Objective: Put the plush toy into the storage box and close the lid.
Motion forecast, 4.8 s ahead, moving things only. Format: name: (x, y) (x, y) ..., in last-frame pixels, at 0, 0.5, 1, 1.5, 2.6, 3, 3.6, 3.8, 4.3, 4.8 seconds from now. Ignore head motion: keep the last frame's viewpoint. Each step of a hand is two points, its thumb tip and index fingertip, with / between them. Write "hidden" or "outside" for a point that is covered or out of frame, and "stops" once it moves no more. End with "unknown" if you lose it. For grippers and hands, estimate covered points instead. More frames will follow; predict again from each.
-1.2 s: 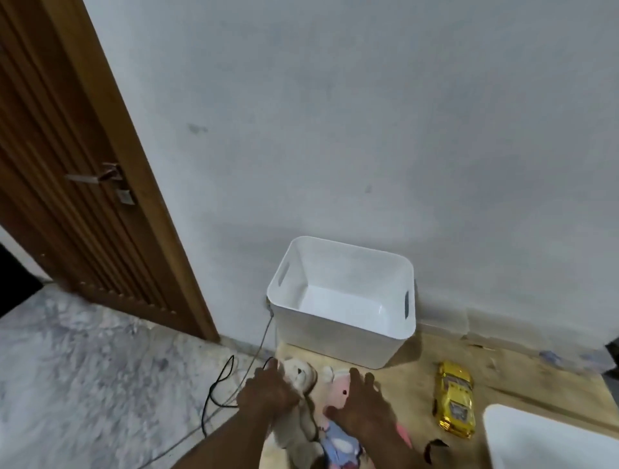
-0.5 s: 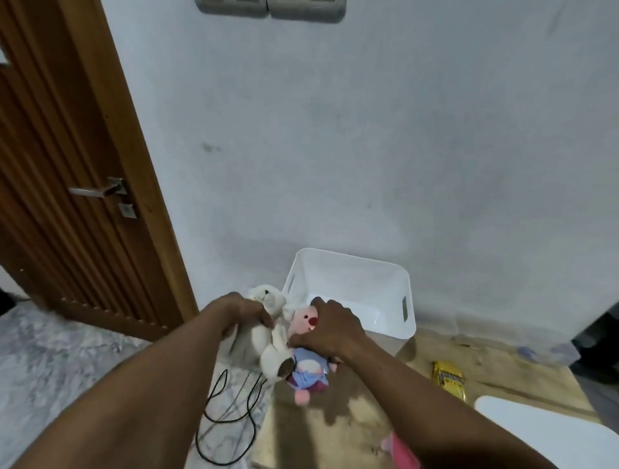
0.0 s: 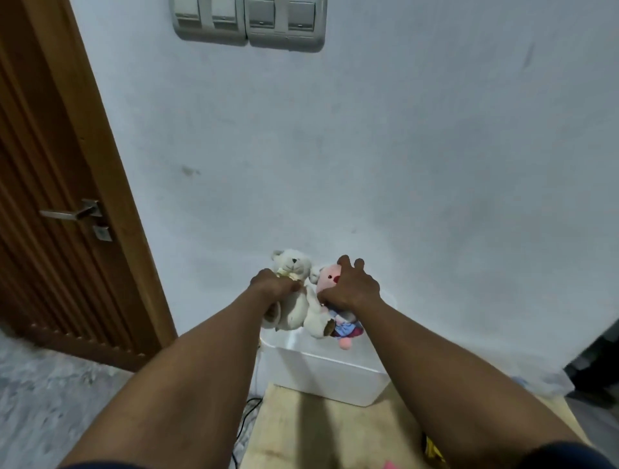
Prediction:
white teddy bear: (293, 298) (311, 325) (303, 334) stops
pink plush in blue outfit: (339, 305) (337, 341) (339, 346) stops
bright pink fish plush: (390, 465) (390, 465) (390, 465) (390, 465) (343, 305) (316, 313) (317, 339) stops
brown and black plush toy: outside outside outside outside (392, 308) (345, 329) (332, 340) stops
white storage box lid: (552, 468) (552, 468) (552, 468) (552, 468) (552, 468) (552, 468) (552, 468) (552, 468) outside outside
left hand: (302, 282)/(286, 288) (319, 313)/(305, 316) (329, 305)/(323, 302) (392, 417)/(390, 423) (359, 316)/(349, 294) (328, 318)/(317, 301) (337, 305)/(326, 294) (390, 303)/(393, 306) (508, 465)/outside outside
right hand: (321, 298)/(340, 269) (327, 325)/(342, 303) (344, 300)/(344, 300) (447, 423)/(455, 429) (384, 320)/(395, 289) (339, 319)/(347, 308) (371, 309)/(369, 296) (447, 314)/(440, 306) outside outside

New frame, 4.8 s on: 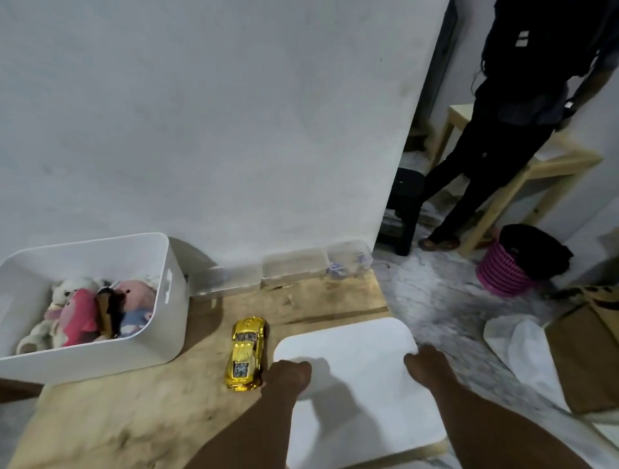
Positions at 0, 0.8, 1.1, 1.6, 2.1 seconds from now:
white storage box lid: (358, 392) (270, 257) (90, 286) (67, 300) (82, 294)
left hand: (303, 364)/(289, 374) (167, 244)/(165, 226) outside outside outside
right hand: (409, 358)/(418, 356) (346, 223)/(350, 235) (182, 241)/(191, 253) (144, 256)/(161, 256) (159, 255)/(168, 249)

